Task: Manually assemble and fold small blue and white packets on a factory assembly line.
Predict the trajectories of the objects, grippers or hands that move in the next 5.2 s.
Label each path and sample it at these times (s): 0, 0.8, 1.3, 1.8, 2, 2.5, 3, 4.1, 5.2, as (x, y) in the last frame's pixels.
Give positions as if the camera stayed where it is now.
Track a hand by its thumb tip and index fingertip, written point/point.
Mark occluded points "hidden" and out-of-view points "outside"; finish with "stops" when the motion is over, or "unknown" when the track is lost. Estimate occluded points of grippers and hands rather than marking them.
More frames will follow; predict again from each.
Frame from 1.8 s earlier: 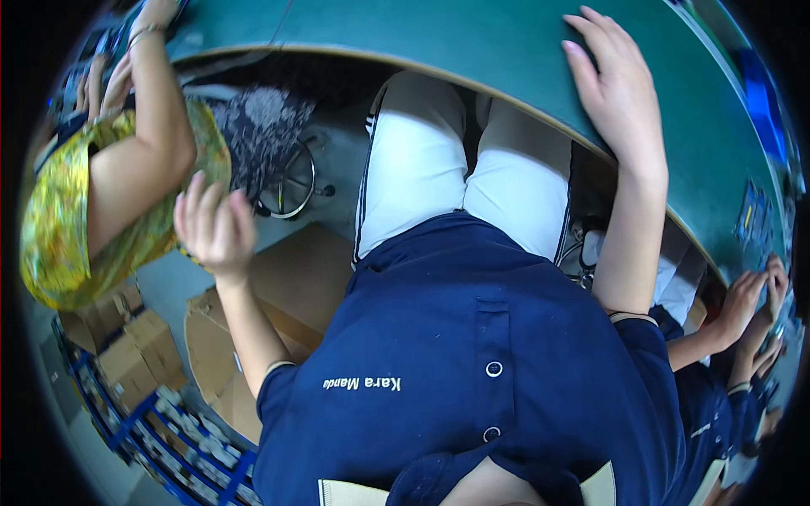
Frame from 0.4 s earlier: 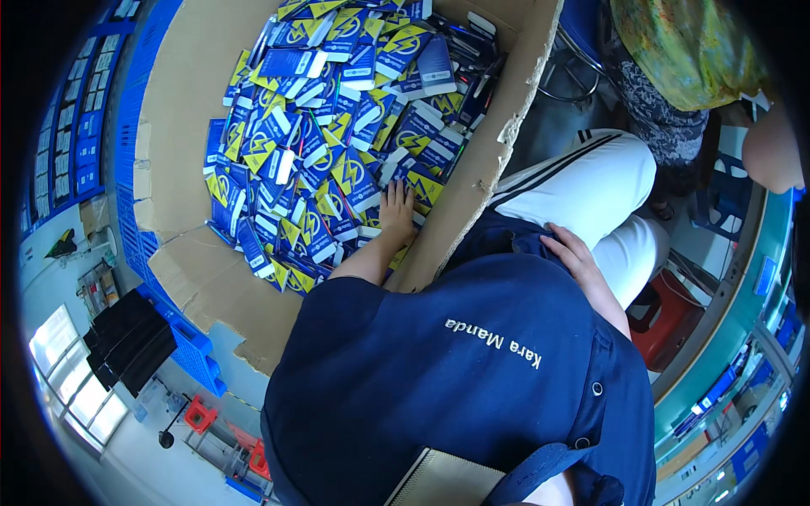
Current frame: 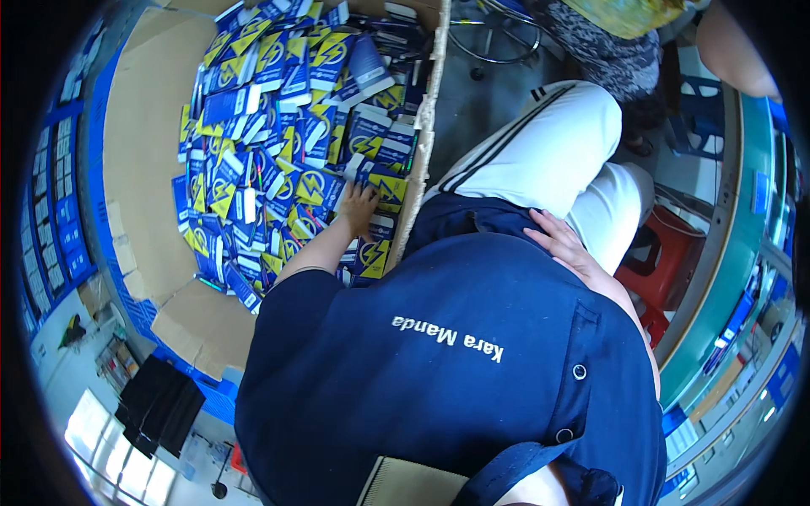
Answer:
bunch of blue and yellow cartons: (377, 200) (370, 221) (337, 242) (279, 73) (168, 16) (765, 313) (719, 330) (717, 334) (720, 343)
left hand: (366, 240)/(377, 197) (358, 246)/(348, 207) (361, 213)/(357, 188) (274, 103)/(263, 85) (154, 48)/(145, 36) (762, 319)/(792, 314) (711, 319)/(732, 332) (694, 331)/(709, 344) (703, 359)/(710, 369)
right hand: (545, 262)/(526, 234) (554, 255)/(535, 239) (547, 248)/(539, 229) (524, 234)/(514, 217) (525, 235)/(516, 219) (557, 245)/(551, 226) (592, 269)/(591, 249) (688, 353)/(696, 359) (695, 370)/(698, 385)

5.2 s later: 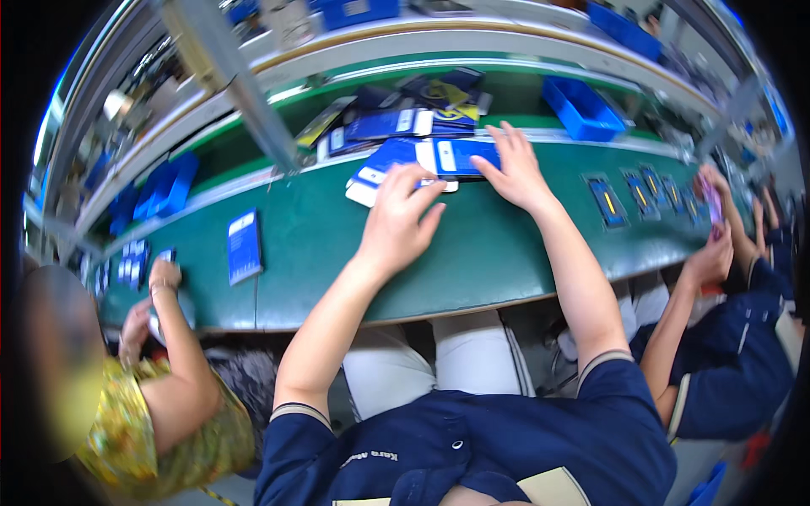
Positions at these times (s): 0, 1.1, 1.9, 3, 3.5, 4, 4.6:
bunch of blue and yellow cartons: (418, 167) (411, 188) (411, 188) (411, 188) (411, 188) (411, 188) (417, 192)
bunch of blue and yellow cartons: hidden hidden hidden outside (146, 414) (384, 157) (389, 158)
left hand: (441, 212)/(445, 188) outside outside outside (212, 449)/(126, 437) (391, 183)/(419, 148) (400, 225)/(394, 208)
right hand: (475, 161)/(491, 128) (407, 216)/(381, 219) (394, 223)/(365, 237) (405, 237)/(375, 252) (465, 293)/(447, 283) (442, 354)/(424, 354) (471, 314)/(461, 309)

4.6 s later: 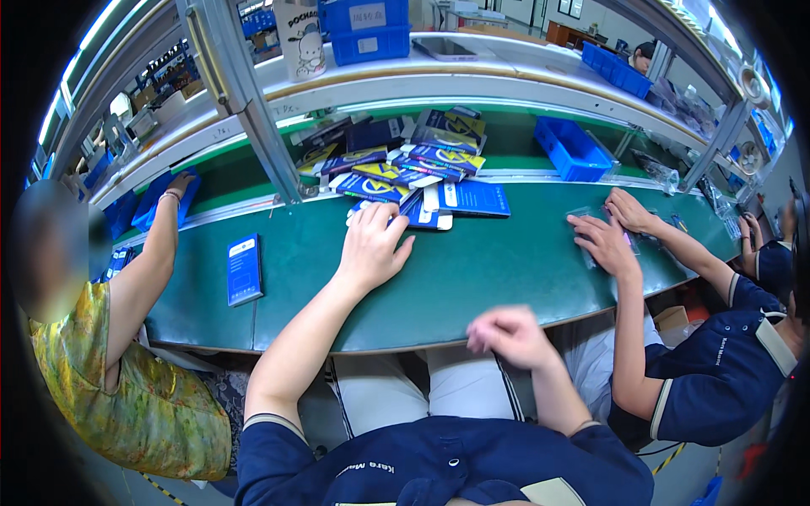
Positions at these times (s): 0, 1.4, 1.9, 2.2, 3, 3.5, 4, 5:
blue and white carton: (399, 218) (392, 305) (417, 321) (422, 311) (394, 271) (397, 290) (405, 278) (271, 291)
blue and white carton: (371, 188) (371, 188) (371, 188) (371, 188) (371, 188) (371, 188) (371, 188) (422, 316)
clear blister pack with pink insert: (586, 235) (511, 240) (504, 254) (503, 251) (395, 259) hidden hidden hidden
clear blister pack with pink insert: (621, 231) (621, 231) (621, 231) (621, 231) (621, 231) (621, 231) (621, 231) (548, 224)
left hand: (408, 241)/(404, 223) (404, 330)/(398, 293) (433, 350)/(437, 312) (438, 341)/(434, 294) (437, 294)/(379, 244) (384, 269)/(360, 266) (396, 274)/(375, 252) (418, 346)/(419, 296)
right hand: (480, 330)/(470, 326) (498, 264)/(518, 237) (495, 282)/(499, 242) (494, 276)/(496, 237) (458, 263)/(436, 228) (404, 287)/(410, 275) (406, 282)/(425, 256) (524, 220)/(530, 195)

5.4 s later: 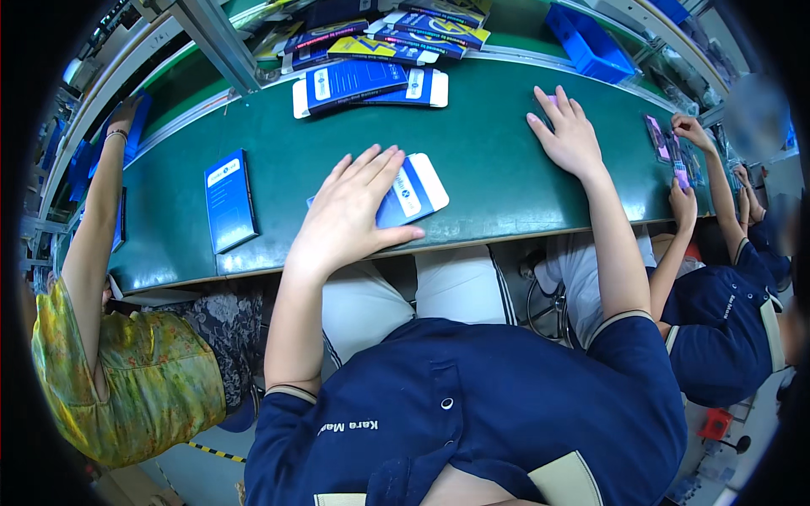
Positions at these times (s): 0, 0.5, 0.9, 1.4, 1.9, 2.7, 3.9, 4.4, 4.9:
blue and white carton: (395, 196) (395, 207) (413, 211) (366, 154) (350, 162) (358, 176) (250, 169) (211, 200) (211, 200)
blue and white carton: (413, 89) (413, 89) (413, 89) (413, 89) (413, 89) (413, 89) (413, 89) (432, 139) (411, 168)
blue and white carton: (351, 86) (351, 86) (351, 86) (351, 86) (351, 86) (351, 86) (351, 86) (373, 125) (458, 131)
clear blister pack with pink insert: (559, 130) (463, 205) hidden hidden hidden hidden hidden hidden hidden
clear blister pack with pink insert: hidden hidden hidden hidden hidden hidden (623, 146) (623, 146) (597, 133)
left hand: (412, 221)/(398, 153) (413, 235)/(407, 172) (415, 237)/(422, 166) (318, 139)/(303, 116) (290, 136)/(296, 113) (294, 155)/(294, 126) (291, 194)/(231, 154) (342, 176)/(331, 151) (432, 211)/(431, 160)
right hand: (532, 118)/(537, 92) (458, 226)/(451, 197) (405, 151)/(396, 132) (405, 139)/(378, 131) (392, 154)/(387, 147) (356, 206)/(370, 184) (409, 159)/(424, 115) (437, 212)/(431, 156) (577, 137)/(594, 124)

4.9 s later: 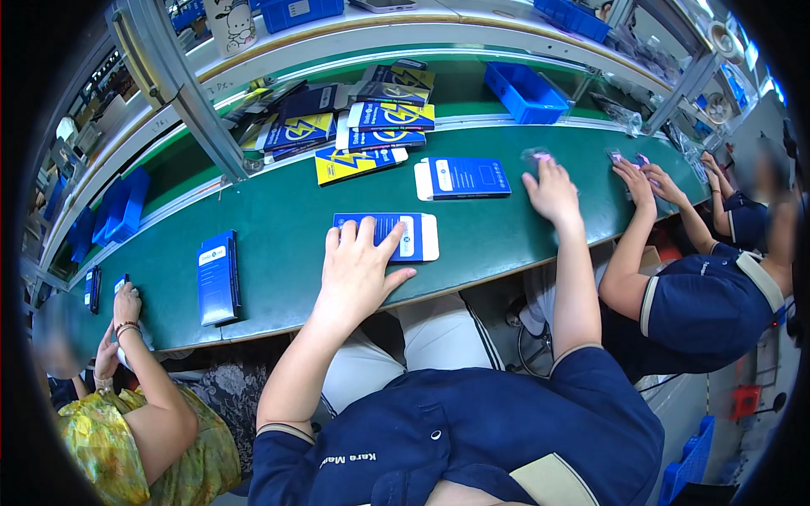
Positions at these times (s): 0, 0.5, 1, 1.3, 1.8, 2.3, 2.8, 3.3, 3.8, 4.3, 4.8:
blue and white carton: (386, 237) (411, 241) (411, 261) (413, 284) (362, 262) (365, 256) (321, 239) (229, 275) stops
blue and white carton: (463, 177) (463, 177) (463, 177) (463, 177) (463, 177) (463, 177) (463, 177) (373, 277) (377, 267) (398, 261) (381, 275)
clear blister pack with pink insert: (542, 167) (504, 207) (469, 262) hidden hidden hidden hidden hidden hidden hidden hidden
clear blister pack with pink insert: (620, 167) (620, 167) (620, 167) (620, 167) (620, 167) (620, 167) (620, 167) (620, 167) (550, 175) (461, 214) (413, 219)
left hand: (411, 271)/(402, 227) (437, 269)/(427, 219) (423, 288)/(407, 234) (421, 307)/(418, 250) (367, 249)/(322, 237) (338, 237)/(324, 246) (340, 265)/(295, 217) (374, 282)/(338, 243) (394, 289)/(365, 239) (411, 295)/(392, 228) (400, 303)/(381, 241)
right hand: (526, 177)/(539, 161) (488, 218)/(486, 188) (475, 281)/(470, 256) (415, 262)/(413, 256) (378, 245)/(359, 230) (374, 242)/(383, 221) (370, 222)/(377, 191) (508, 161)/(510, 152) (530, 173)/(527, 152) (504, 190)/(495, 172) (420, 220)/(403, 196)

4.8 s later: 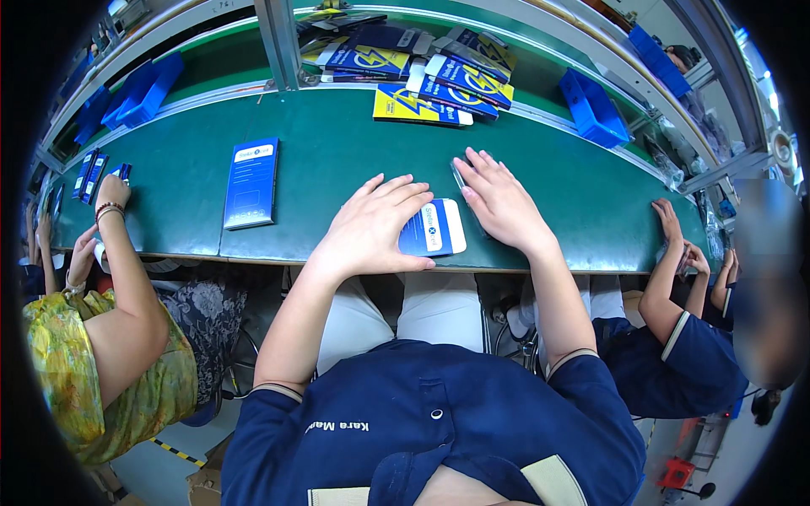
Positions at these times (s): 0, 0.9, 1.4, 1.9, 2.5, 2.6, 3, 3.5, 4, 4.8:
blue and white carton: (418, 229) (416, 225) (412, 229) (440, 182) (437, 202) (441, 204) (385, 166) (250, 182) stops
blue and white carton: (419, 108) (419, 108) (419, 108) (419, 108) (419, 108) (419, 108) (419, 108) (386, 186) (388, 207) (423, 210)
clear blister pack with pink insert: (471, 185) (471, 185) (478, 233) hidden hidden hidden hidden hidden hidden hidden
clear blister pack with pink insert: hidden hidden hidden hidden (547, 200) (547, 200) (547, 200) (547, 200) (527, 186) (519, 204)
left hand: (426, 263)/(426, 195) (424, 259)/(425, 191) (423, 258)/(420, 192) (458, 214)/(403, 146) (413, 165)/(399, 160) (415, 171)/(402, 171) (387, 208)/(358, 137) (387, 239)/(376, 173) (391, 203)/(384, 172) (438, 248)/(428, 182)
right hand: (468, 188)/(459, 159) (463, 195)/(467, 160) (482, 260)/(474, 211) (464, 188)/(447, 159) (440, 187)/(457, 164) (440, 185)/(462, 161) (401, 173)/(414, 137) (412, 237)/(390, 212) (502, 193)/(517, 163) (507, 217)/(533, 188)

